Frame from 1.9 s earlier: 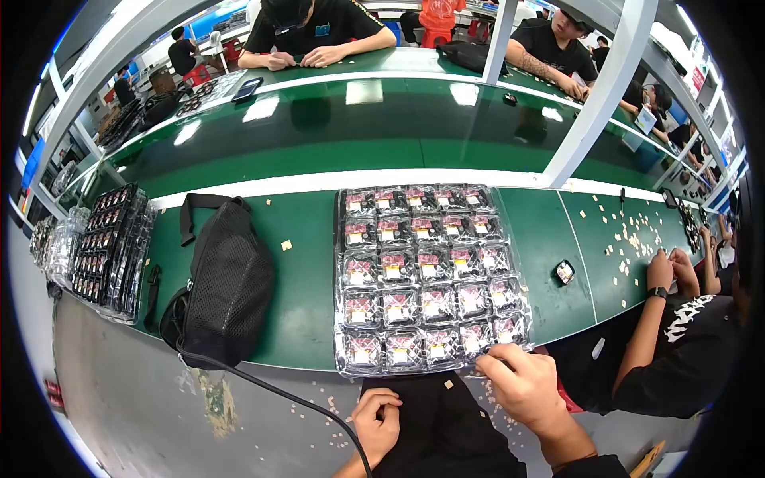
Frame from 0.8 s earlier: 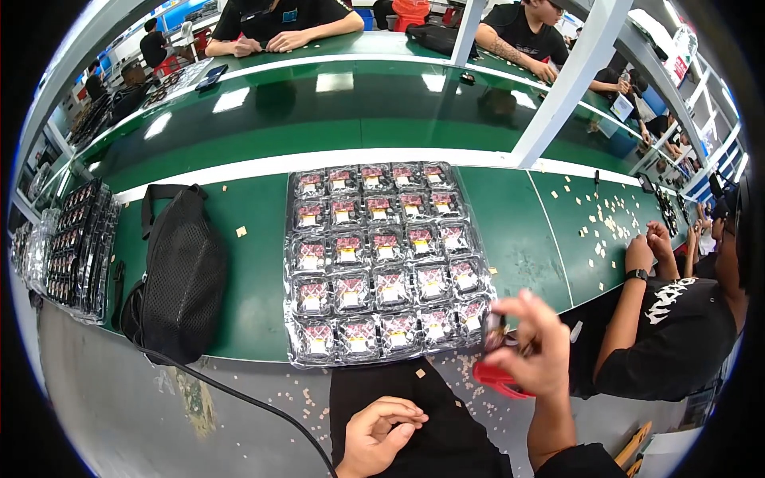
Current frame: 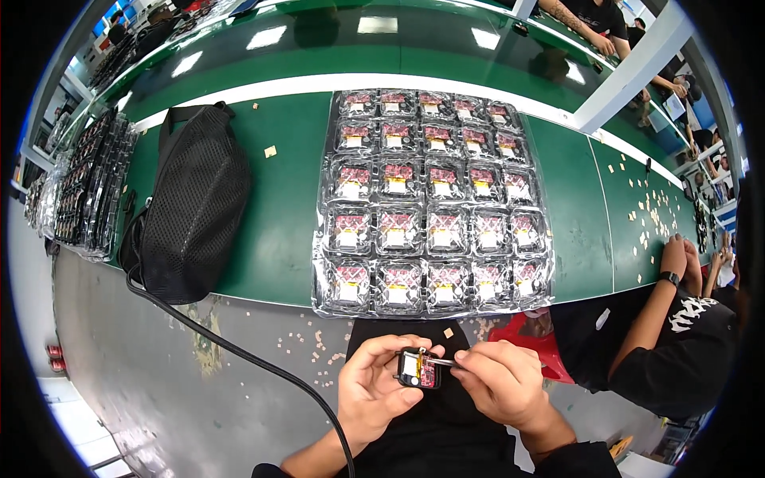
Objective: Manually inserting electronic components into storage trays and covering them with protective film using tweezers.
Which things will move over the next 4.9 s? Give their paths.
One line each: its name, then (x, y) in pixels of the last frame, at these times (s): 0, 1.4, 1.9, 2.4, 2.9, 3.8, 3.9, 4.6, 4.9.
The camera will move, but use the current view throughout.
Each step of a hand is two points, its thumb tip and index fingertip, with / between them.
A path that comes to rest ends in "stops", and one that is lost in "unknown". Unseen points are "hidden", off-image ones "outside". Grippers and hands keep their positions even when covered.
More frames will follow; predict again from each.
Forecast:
black square electronic module: (418, 369) (420, 373) (416, 370) (419, 369) (387, 384) (342, 290) stops
metal tweezers: (445, 362) (441, 361) (438, 359) (439, 358) (485, 355) (495, 309) (496, 308) (495, 309) (582, 283)
left hand: (419, 397)/(405, 340) (430, 399)/(409, 348) (426, 394)/(407, 343) (429, 395)/(410, 344) (410, 411)/(360, 365) (365, 318)/(348, 298) (369, 318)/(349, 288) (369, 324)/(347, 285) (384, 365)/(357, 344)
right hand: (453, 368)/(454, 354) (449, 364)/(455, 357) (447, 362)/(451, 354) (445, 363)/(448, 354) (482, 356)/(493, 345) (496, 315)/(503, 301) (496, 315)/(503, 301) (496, 316)/(503, 302) (575, 290)/(584, 277)

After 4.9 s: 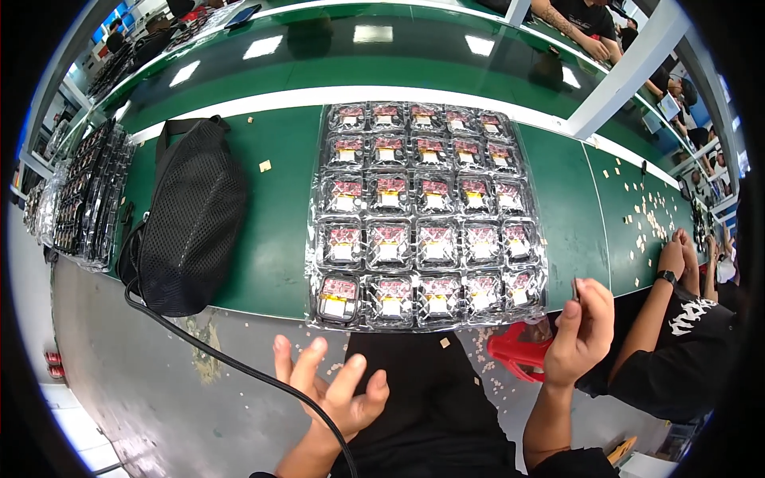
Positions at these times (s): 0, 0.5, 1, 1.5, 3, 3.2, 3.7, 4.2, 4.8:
black square electronic module: hidden hidden hidden hidden (586, 236) (589, 278) (420, 390) (413, 385) (411, 385)
metal tweezers: (576, 290) (560, 249) (550, 241) (549, 244) (598, 256) (604, 292) (456, 383) (434, 371) (433, 374)
left hand: (379, 375)/(352, 355) (471, 404)/(481, 396) (472, 398)/(479, 389) (470, 396)/(474, 390) (475, 408)/(484, 401) (479, 414)/(485, 399) (408, 414)/(409, 358) (402, 407)/(399, 354) (403, 406)/(402, 354)
right hand: (569, 298)/(578, 284) (562, 256)/(560, 248) (549, 253)/(553, 246) (550, 254)/(553, 247) (580, 250)/(591, 245) (568, 299)/(592, 286) (427, 420)/(450, 370) (449, 375)/(442, 368) (440, 377)/(442, 368)

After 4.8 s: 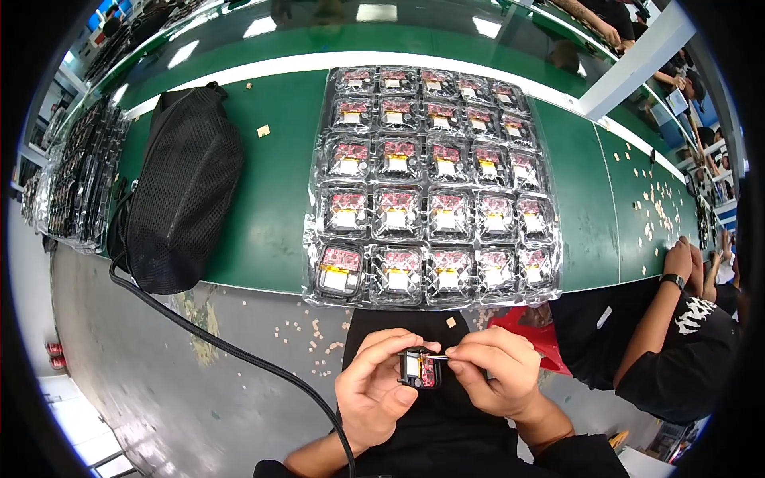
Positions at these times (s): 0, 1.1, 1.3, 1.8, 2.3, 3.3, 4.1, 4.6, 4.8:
black square electronic module: (420, 368) (426, 368) (429, 368) (431, 365) (431, 365) (391, 282) (402, 270) stops
black square electronic module: hidden hidden hidden hidden hidden hidden (614, 244) (601, 243) (548, 319)
metal tweezers: (442, 356) (444, 354) (447, 352) (446, 349) (445, 350) (533, 298) (555, 289) (608, 258) (566, 337)
left hand: (412, 391)/(410, 334) (419, 387)/(413, 334) (422, 386)/(418, 332) (426, 385)/(417, 330) (426, 386)/(421, 333) (406, 310)/(395, 291) (426, 309)/(421, 282) (481, 400)/(491, 399) (479, 400)/(476, 367)
right hand: (448, 359)/(452, 350) (452, 354)/(457, 350) (453, 354)/(459, 347) (459, 351)/(460, 346) (458, 352)/(460, 347) (524, 302)/(538, 289) (548, 291)/(561, 280) (592, 247)/(606, 243) (524, 344)/(555, 310)

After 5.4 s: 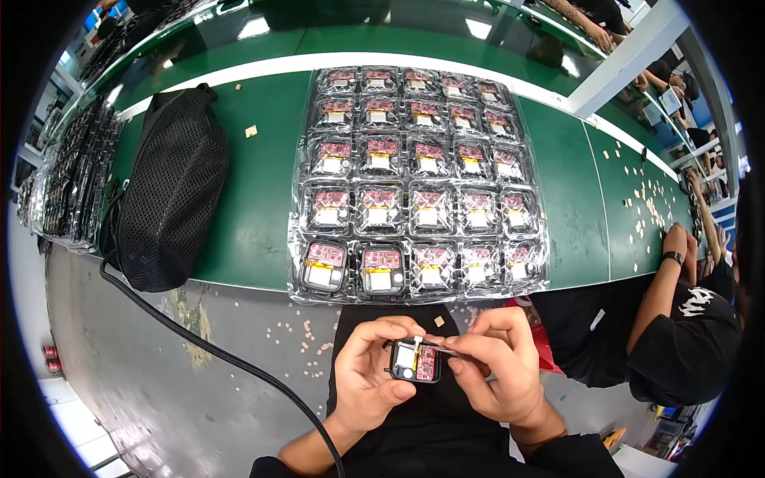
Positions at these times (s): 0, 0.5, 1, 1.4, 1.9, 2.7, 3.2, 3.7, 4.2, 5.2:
black square electronic module: (415, 361) (416, 357) (418, 357) (414, 355) (416, 355) (415, 357) (432, 368) (436, 376) (424, 374) (443, 276)
metal tweezers: (446, 350) (436, 341) (438, 341) (432, 339) (437, 339) (433, 344) (483, 375) (456, 414) (449, 414) (444, 325)
left hand: (409, 398)/(404, 330) (416, 388)/(399, 326) (423, 389)/(405, 329) (423, 385)/(403, 325) (426, 383)/(408, 321) (424, 376)/(400, 320) (447, 388)/(427, 361) (451, 384)/(436, 377) (438, 379)/(420, 379) (449, 389)/(402, 378)
right hand: (441, 370)/(454, 339) (451, 346)/(454, 339) (449, 347)/(452, 338) (449, 344)/(450, 335) (452, 343)/(453, 333) (454, 347)/(448, 337) (450, 391)/(467, 357) (428, 392)/(442, 373) (418, 388)/(431, 369) (450, 306)/(448, 288)

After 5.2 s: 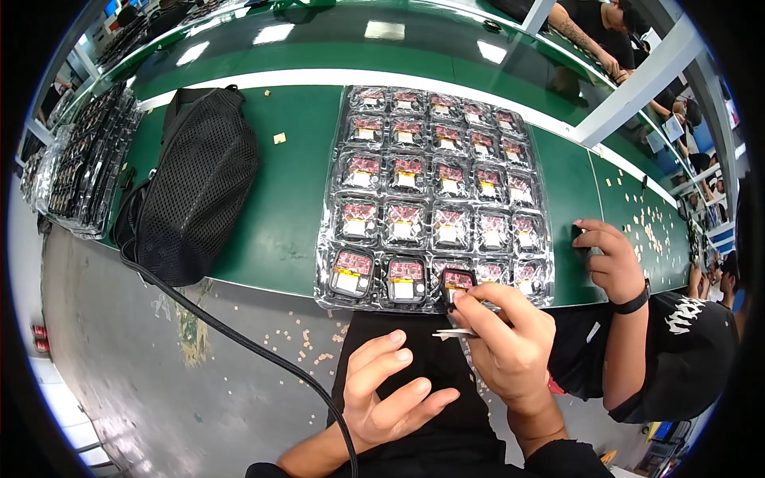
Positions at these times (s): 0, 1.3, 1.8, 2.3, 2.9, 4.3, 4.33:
black square electronic module: (578, 237) (456, 370) (421, 357) (419, 360) stops
metal tweezers: (455, 333) (497, 397) (440, 356) stops
left hand: (457, 395)/(420, 380) (436, 419)/(433, 345) (409, 395)/(402, 329) (408, 394)/(401, 333) (410, 389)/(403, 332) (417, 387)/(407, 334) (418, 387)/(408, 334)
right hand: (460, 316)/(461, 299) (432, 427)/(479, 358) (449, 364)/(457, 353) (450, 359)/(453, 352) stops

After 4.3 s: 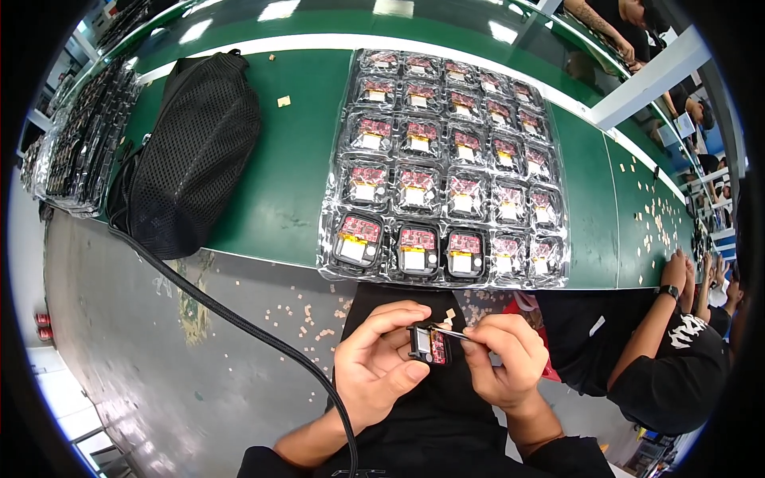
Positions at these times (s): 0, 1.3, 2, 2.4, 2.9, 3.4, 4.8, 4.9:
black square electronic module: (429, 344) (430, 342) (432, 338) (436, 344) (538, 330) (523, 251) (512, 246) (512, 246)
metal tweezers: (454, 335) (450, 334) (451, 329) (451, 333) (579, 283) (576, 285) (575, 253) (575, 255)
left hand: (427, 370)/(418, 312) (425, 367)/(418, 312) (426, 360)/(421, 305) (427, 367)/(420, 309) (511, 358)/(522, 333) (499, 293)/(511, 274) (477, 366)/(484, 358) (477, 366)/(484, 358)
right hand: (461, 339)/(470, 330) (456, 336)/(464, 328) (461, 333)/(466, 324) (460, 338)/(467, 328) (569, 283)/(582, 277) (568, 285)/(582, 278) (572, 252)/(591, 240) (572, 252)/(591, 239)

